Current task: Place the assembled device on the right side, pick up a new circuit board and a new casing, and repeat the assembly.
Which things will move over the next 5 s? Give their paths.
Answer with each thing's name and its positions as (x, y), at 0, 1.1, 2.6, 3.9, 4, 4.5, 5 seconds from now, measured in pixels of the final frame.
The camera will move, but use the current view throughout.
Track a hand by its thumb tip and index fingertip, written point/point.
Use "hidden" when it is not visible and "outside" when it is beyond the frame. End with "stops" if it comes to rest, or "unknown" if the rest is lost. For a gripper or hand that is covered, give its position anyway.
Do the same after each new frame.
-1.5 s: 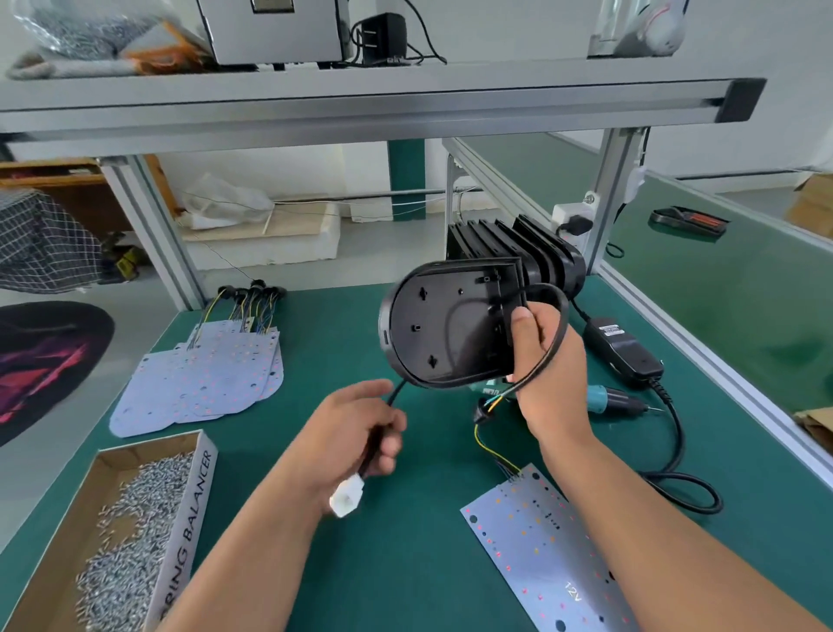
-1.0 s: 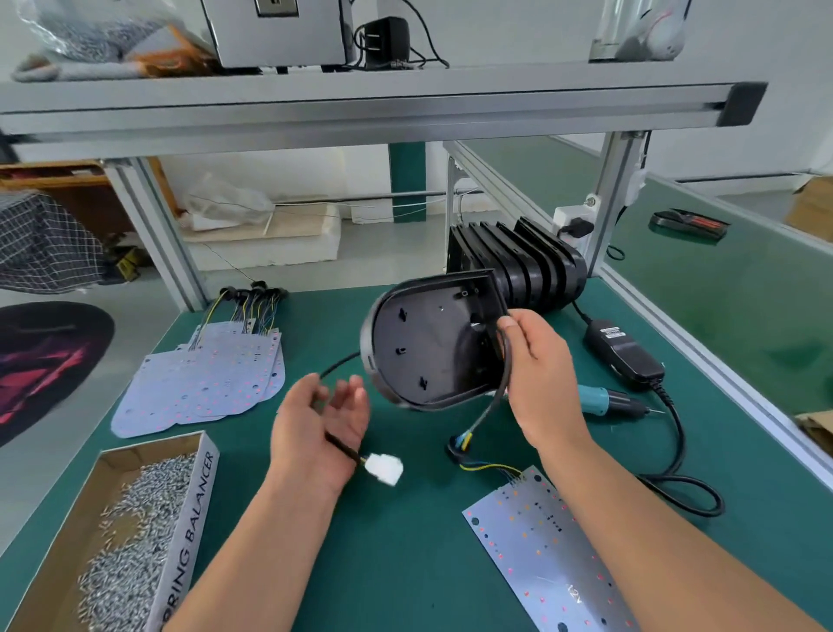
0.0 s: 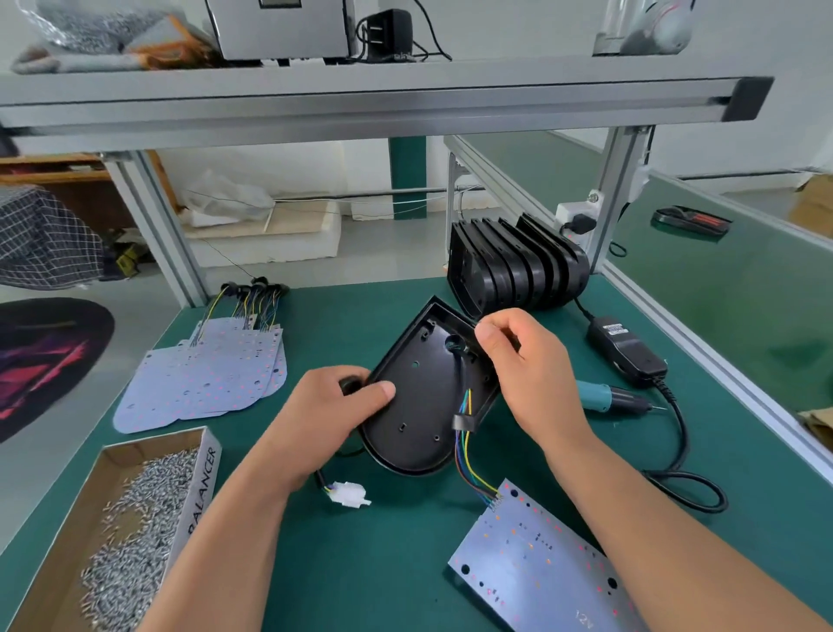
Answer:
black plastic casing: (424, 388) (431, 370) (439, 390) (440, 383) (441, 381) (441, 365) (437, 357)
white LED circuit board with cable: (540, 567) (533, 499) (524, 475) (519, 467) (519, 467) (515, 456) (504, 453)
left hand: (391, 380)/(372, 409) (413, 379)/(399, 376) (413, 403)/(432, 366) (435, 405)/(452, 364) (434, 405)/(453, 355) (447, 400)/(446, 329) (439, 409)/(434, 330)
right hand: (485, 326)/(480, 337) (470, 333)/(476, 363) (456, 334)/(443, 325) (452, 326)/(461, 320) (452, 324)/(465, 320) (460, 326)/(450, 319) (457, 334)/(464, 298)

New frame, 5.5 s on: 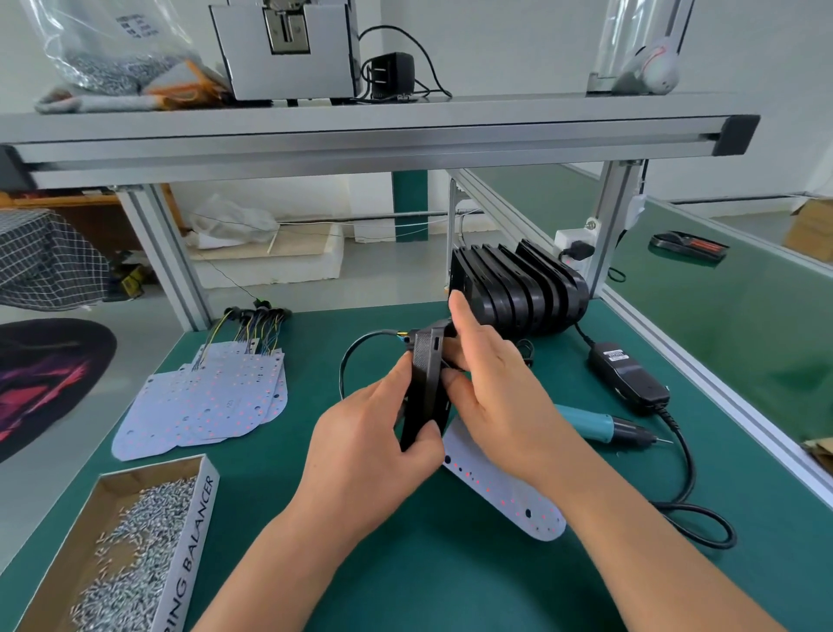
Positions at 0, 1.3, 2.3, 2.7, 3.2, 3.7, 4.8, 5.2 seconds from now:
black plastic casing: (427, 388) (449, 432) (432, 423) (422, 405) (431, 403) (440, 410) (399, 384) (385, 385)
white LED circuit board with cable: (501, 482) (491, 426) (504, 468) (462, 422) (444, 418) (443, 407) (415, 395) (400, 392)
left hand: (429, 429)/(430, 369) (349, 357)/(354, 364) (400, 388)/(420, 395) (387, 370)/(418, 374) (389, 383)/(414, 377) (393, 384)/(414, 371) (384, 380)/(378, 369) (354, 361)/(365, 363)
right hand: (451, 370)/(456, 296) (480, 349)/(462, 343) (502, 389)/(510, 389) (489, 383)/(497, 393) (480, 384)/(485, 392) (487, 376)/(485, 387) (446, 391)/(451, 374) (430, 434)/(445, 413)

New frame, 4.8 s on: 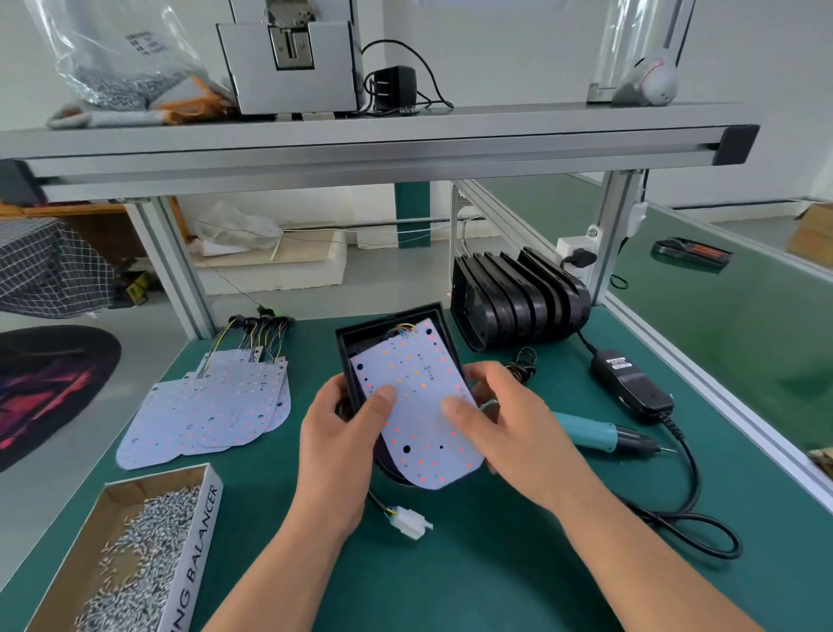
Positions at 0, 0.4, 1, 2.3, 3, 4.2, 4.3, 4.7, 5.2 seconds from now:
black plastic casing: (402, 394) (388, 394) (400, 395) (400, 418) (388, 444) (431, 508) stops
left hand: (387, 389)/(381, 378) (357, 371)/(368, 373) (383, 380)/(385, 382) (434, 402)/(428, 399) (385, 409)/(424, 417) (436, 428)/(450, 415) (431, 431)/(446, 420) stops
right hand: (449, 400)/(454, 383) (433, 443)/(448, 422) (433, 426)/(485, 435) (395, 469)/(412, 413) (471, 399)/(465, 395) (448, 400)/(460, 412) (447, 397)/(457, 413) (446, 391)/(456, 412) (453, 387)/(460, 409)

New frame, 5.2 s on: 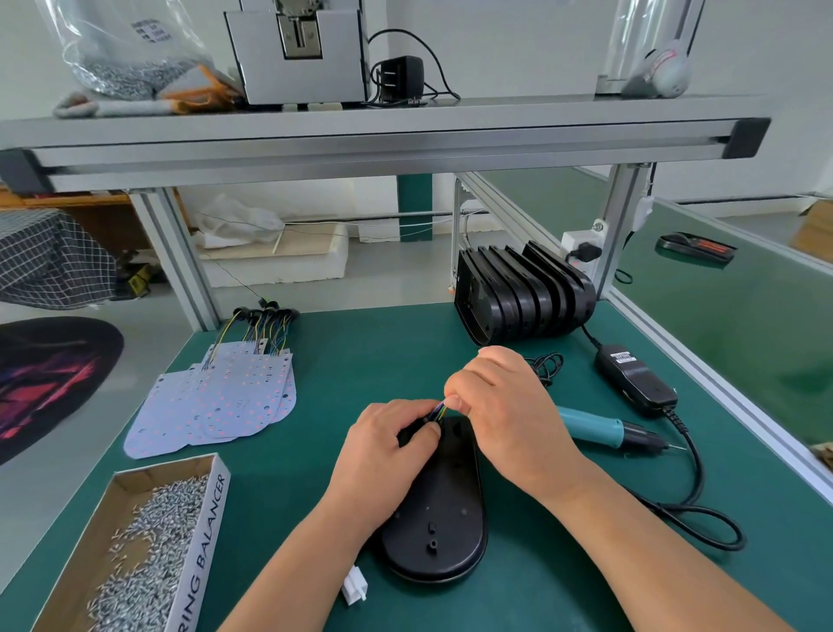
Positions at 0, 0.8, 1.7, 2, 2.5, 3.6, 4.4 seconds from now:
black plastic casing: (435, 495) (435, 492) (429, 473) (421, 458) (409, 446) (412, 440) (414, 441)
left hand: (432, 425)/(450, 409) (438, 431)/(433, 379) (423, 412)/(400, 421) (395, 384)/(433, 400) (391, 377)/(436, 392) (411, 384)/(423, 391) (417, 390)/(419, 392)
right hand: (459, 379)/(466, 401) (471, 391)/(463, 391) (447, 413)/(441, 382) (451, 402)/(446, 373) (458, 384)/(448, 364) (453, 387)/(455, 367) (454, 382)/(451, 358)

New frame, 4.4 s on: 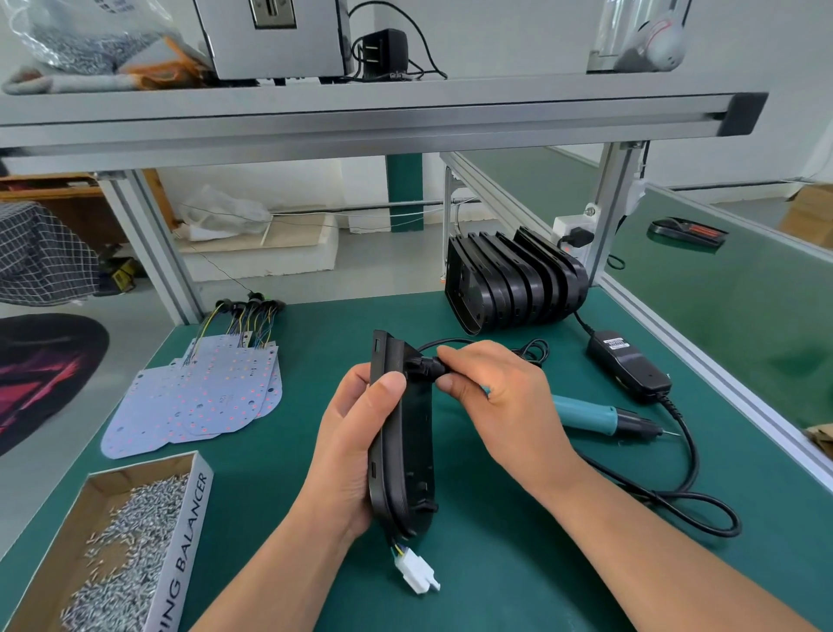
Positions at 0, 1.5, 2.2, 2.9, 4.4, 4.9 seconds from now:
left hand: (404, 381)/(407, 383) (398, 372)/(405, 378) (396, 378)/(405, 376) (403, 382)/(405, 373) (398, 370)/(412, 363) (412, 378)/(425, 363)
right hand: (444, 372)/(440, 348) (438, 378)/(436, 368) (446, 368)/(442, 353) (448, 368)/(439, 353) (443, 373)/(443, 356) (455, 364)/(453, 374)

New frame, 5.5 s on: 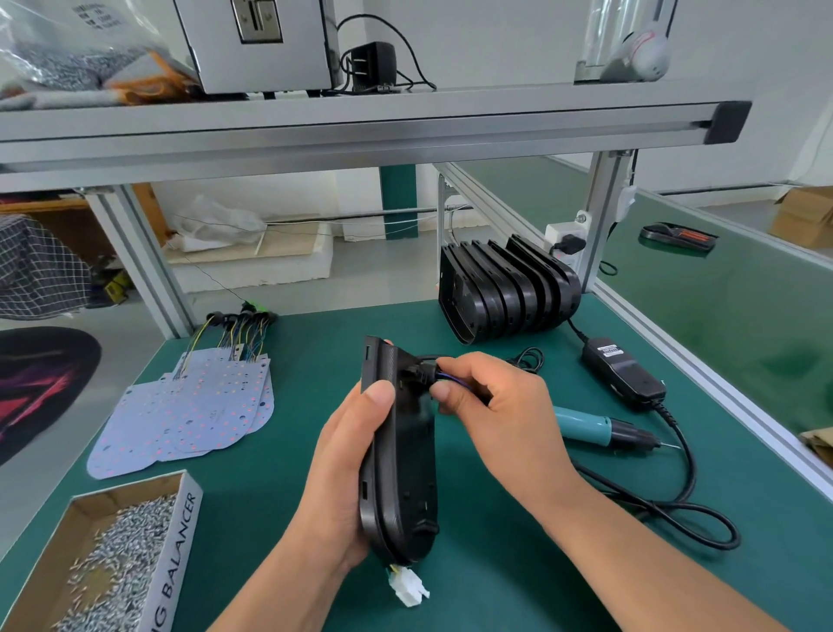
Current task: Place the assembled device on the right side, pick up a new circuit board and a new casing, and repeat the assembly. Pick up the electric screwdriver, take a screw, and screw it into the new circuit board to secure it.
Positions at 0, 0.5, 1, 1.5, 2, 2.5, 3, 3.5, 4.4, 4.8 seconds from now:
black plastic casing: (400, 451) (385, 451) (371, 461) (418, 483) (423, 480) stops
white LED circuit board with cable: hidden hidden (361, 445) (419, 483) (425, 479) stops
teal electric screwdriver: (581, 426) (581, 426) (581, 426) (581, 426) (543, 419) (550, 412) (513, 382) (599, 353) (576, 362) (574, 363)
left hand: (389, 387)/(416, 392) (382, 388)/(404, 388) (400, 385)/(372, 345) (390, 437)/(358, 391) (374, 419)/(379, 418) (374, 419)/(368, 426) (345, 413)/(354, 399) (323, 411)/(328, 377) (142, 570)/(141, 581) (137, 541)/(147, 525)
right hand: (434, 387)/(428, 375) (434, 388)/(439, 395) (423, 413)/(406, 409) (460, 416)/(451, 425) (531, 429)/(521, 402) (561, 431)/(540, 408) (498, 377)/(485, 381) (575, 324)/(562, 334) (550, 334)/(537, 341) (548, 337)/(535, 343)

